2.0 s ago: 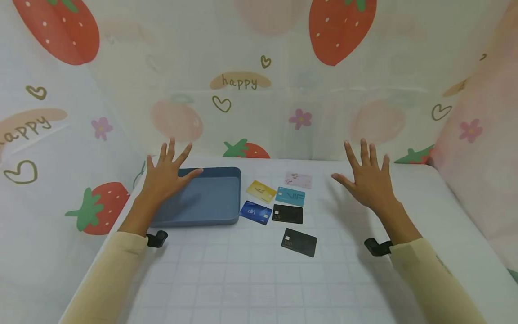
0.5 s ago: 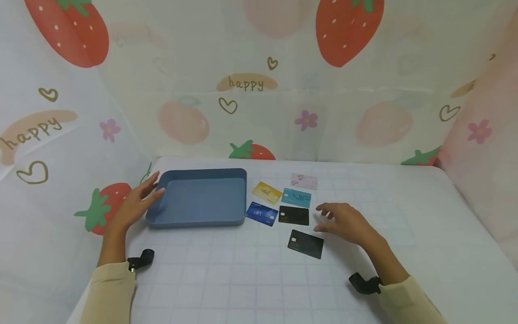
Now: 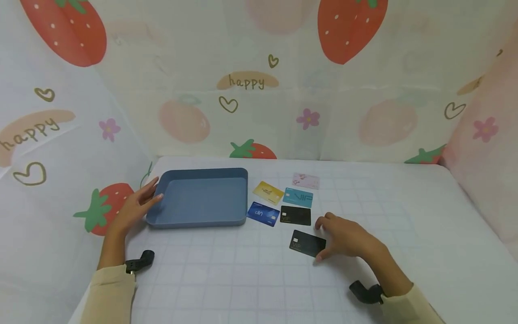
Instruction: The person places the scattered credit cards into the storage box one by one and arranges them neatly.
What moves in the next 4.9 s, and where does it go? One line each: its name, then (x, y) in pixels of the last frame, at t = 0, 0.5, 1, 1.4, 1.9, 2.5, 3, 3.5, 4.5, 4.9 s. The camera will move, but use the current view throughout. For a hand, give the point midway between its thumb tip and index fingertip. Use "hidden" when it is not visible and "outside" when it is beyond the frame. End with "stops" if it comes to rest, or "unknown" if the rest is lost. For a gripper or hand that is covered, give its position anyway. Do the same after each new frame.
black credit card: (308, 244) (308, 244) (308, 244) (308, 244) (307, 245) (308, 245) (308, 243) (305, 233) (287, 227) (280, 219)
right hand: (308, 240) (307, 245) (307, 241) (309, 243) (307, 242) (308, 240) (308, 233) (306, 224) (290, 217) (282, 210)

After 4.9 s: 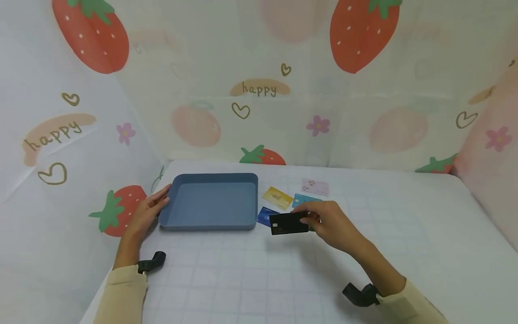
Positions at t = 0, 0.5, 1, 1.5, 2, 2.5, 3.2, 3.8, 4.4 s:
black credit card: (290, 223) (274, 213) (264, 205) (251, 197) (240, 194) (229, 195) (223, 196) (221, 197) (214, 192)
right hand: (292, 214) (277, 205) (266, 196) (254, 187) (244, 184) (233, 185) (227, 186) (224, 186) (222, 188)

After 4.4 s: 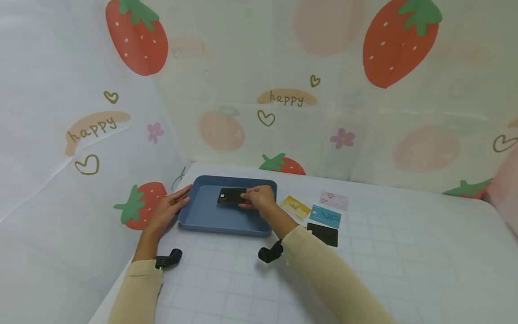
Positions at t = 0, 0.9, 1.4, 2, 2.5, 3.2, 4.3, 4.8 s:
black credit card: (232, 196) (232, 195) (222, 195) (213, 195) (209, 196) stops
right hand: (240, 192) (241, 191) (232, 190) (223, 190) (219, 190) (216, 190) (220, 188) (233, 196)

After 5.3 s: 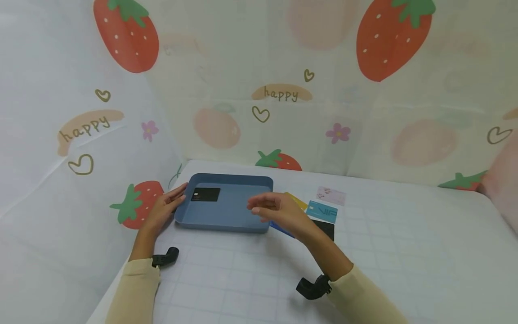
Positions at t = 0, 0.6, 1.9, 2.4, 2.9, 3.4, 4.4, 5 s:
right hand: (249, 203) (273, 208) (307, 212) (312, 215) (315, 218) (316, 221) (317, 224) (318, 226)

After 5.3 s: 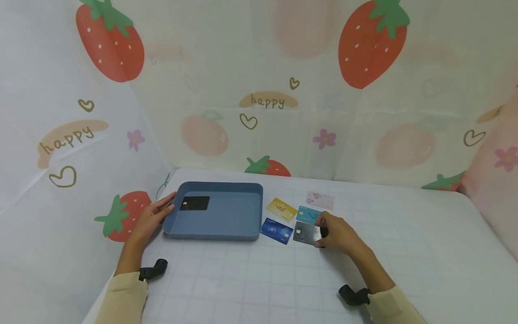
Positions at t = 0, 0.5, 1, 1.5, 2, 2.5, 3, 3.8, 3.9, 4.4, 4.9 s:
black credit card: (310, 234) (311, 234) (311, 234) (312, 234) (310, 234) (308, 228) (306, 224) (298, 219) (297, 218) (287, 217) (273, 214)
right hand: (308, 230) (308, 231) (310, 230) (312, 229) (312, 228) (309, 223) (307, 219) (301, 214) (300, 214) (292, 212) (278, 209)

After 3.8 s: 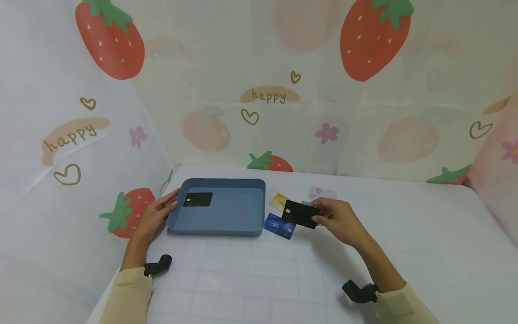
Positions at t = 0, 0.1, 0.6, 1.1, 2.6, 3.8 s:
black credit card: (300, 214) (299, 214) (289, 212) (275, 209) (241, 197) (230, 200)
right hand: (304, 210) (303, 209) (294, 208) (280, 204) (246, 190) (234, 191)

